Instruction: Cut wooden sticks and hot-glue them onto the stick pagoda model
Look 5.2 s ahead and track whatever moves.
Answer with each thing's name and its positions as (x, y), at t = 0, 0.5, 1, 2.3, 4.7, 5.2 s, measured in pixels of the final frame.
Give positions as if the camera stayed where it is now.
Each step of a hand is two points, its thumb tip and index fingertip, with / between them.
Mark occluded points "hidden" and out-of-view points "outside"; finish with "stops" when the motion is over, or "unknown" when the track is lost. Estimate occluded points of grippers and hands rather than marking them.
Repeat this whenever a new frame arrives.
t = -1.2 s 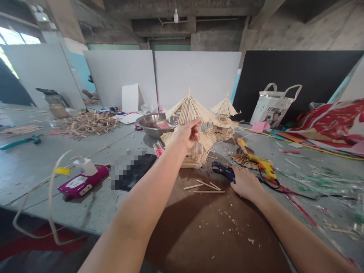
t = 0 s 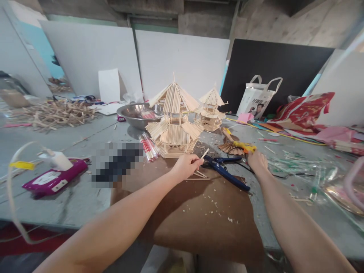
yellow hot glue gun: (244, 147) (246, 140) (242, 138) (221, 150) hidden hidden
short wooden stick: (204, 154) (203, 155) (202, 155) (196, 153) stops
left hand: (204, 161)/(200, 168) (203, 162)/(199, 167) (202, 161)/(198, 167) (195, 158)/(193, 163) stops
right hand: (250, 151)/(253, 153) (246, 150)/(252, 146) (238, 148)/(240, 144) (217, 161)/(218, 156) unknown

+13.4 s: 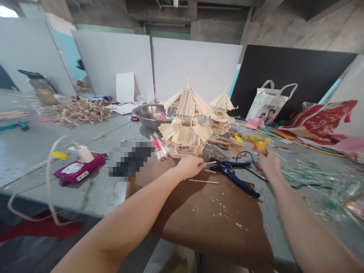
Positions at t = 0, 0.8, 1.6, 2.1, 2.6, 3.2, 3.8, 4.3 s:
yellow hot glue gun: (256, 142) (246, 153) (245, 149) (254, 155) stops
short wooden stick: (209, 163) (188, 178) stops
red and clear chopstick wrapper: hidden hidden (160, 145) (209, 181) (238, 152) (230, 160) (229, 158) (234, 159)
chopstick pair in red wrapper: hidden hidden (163, 146) (211, 179) (238, 148) (230, 151) (231, 146) (236, 147)
long wooden chopstick: hidden hidden hidden hidden hidden (239, 154) (241, 150) (251, 154)
long wooden chopstick: hidden hidden hidden hidden hidden (240, 155) (242, 152) (251, 155)
left hand: (205, 166)/(201, 169) (169, 156)/(166, 155) (156, 144)/(160, 136) (260, 251)/(262, 232) unknown
right hand: (261, 148)/(261, 149) (248, 156)/(248, 156) (243, 150)/(240, 147) (208, 169)/(203, 184) (236, 149)/(232, 149) (236, 150)/(231, 150) (223, 155)/(216, 156) (258, 149)/(254, 150)

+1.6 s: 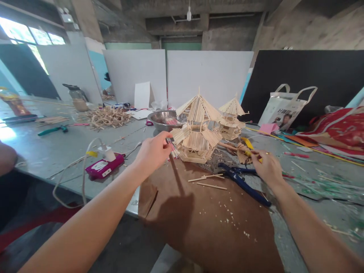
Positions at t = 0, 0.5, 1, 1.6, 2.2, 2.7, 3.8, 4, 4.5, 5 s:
yellow hot glue gun: (254, 155) (260, 161) stops
red and clear chopstick wrapper: (172, 147) (216, 182) (244, 157) (237, 164) (236, 163) (241, 163) (232, 161) (229, 161) (225, 162) (245, 257)
chopstick pair in red wrapper: (174, 149) (219, 181) (246, 153) (238, 156) (239, 151) (245, 152) (167, 143) (168, 147) stops
long wooden chopstick: hidden hidden hidden (248, 159) (250, 155) (261, 160) (251, 160) (248, 159) (258, 160) (242, 152)
long wooden chopstick: hidden hidden hidden (249, 160) (250, 157) (261, 161) (251, 162) (248, 160) (258, 162) (242, 154)
left hand: (168, 146)/(172, 139) (263, 250)/(266, 234) unknown
right hand: (252, 156)/(250, 152) (216, 172)/(210, 186) (245, 154)/(241, 154) (245, 154)/(240, 155) (231, 160)/(225, 160) (269, 154)/(264, 156) (267, 155)/(256, 157) (261, 153)/(253, 155) (291, 160)/(281, 159) (268, 152)/(263, 153)

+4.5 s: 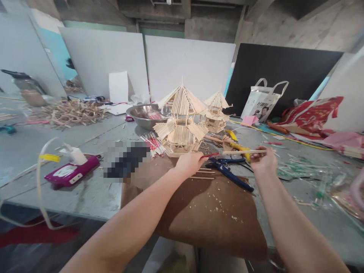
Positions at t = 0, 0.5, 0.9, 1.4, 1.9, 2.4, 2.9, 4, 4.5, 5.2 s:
red and clear chopstick wrapper: (212, 155) (233, 246) stops
long wooden chopstick: (242, 152) (228, 145) (225, 153) (195, 134) (198, 134) (223, 156) (187, 140) stops
long wooden chopstick: (242, 153) (228, 146) (226, 153) (232, 147) (220, 152) hidden hidden hidden hidden hidden
left hand: (207, 158)/(202, 161) (235, 197)/(239, 201) (214, 162)/(211, 162) (196, 142)/(200, 142) (200, 145)/(203, 148) (220, 163)/(218, 173) (189, 131)/(192, 129) (190, 117)/(194, 121) (191, 120)/(194, 121) (189, 120)/(193, 118)
right hand: (270, 149)/(262, 148) (250, 144)/(246, 145) (235, 145)/(231, 145) (247, 148)/(244, 146) (232, 148)/(235, 144) (217, 157)/(209, 156) (214, 158)/(210, 158) stops

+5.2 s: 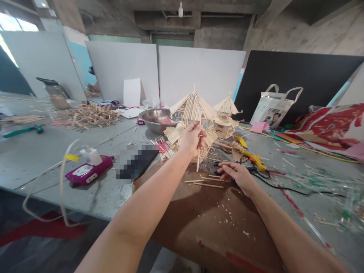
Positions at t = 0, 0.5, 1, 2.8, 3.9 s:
blue-handled cutting pliers: (226, 171) (226, 171) (226, 171) (254, 140) (235, 153)
long wooden chopstick: (199, 144) (199, 144) (198, 144) (215, 151) (215, 148)
left hand: (201, 125)/(204, 123) (201, 125)/(205, 121) (201, 124)/(206, 124) (216, 153)/(216, 161) (212, 151)/(211, 159)
right hand: (222, 166)/(219, 166) (222, 167)/(219, 166) (223, 167)/(219, 166) (249, 153)/(248, 151) (230, 165)/(234, 155)

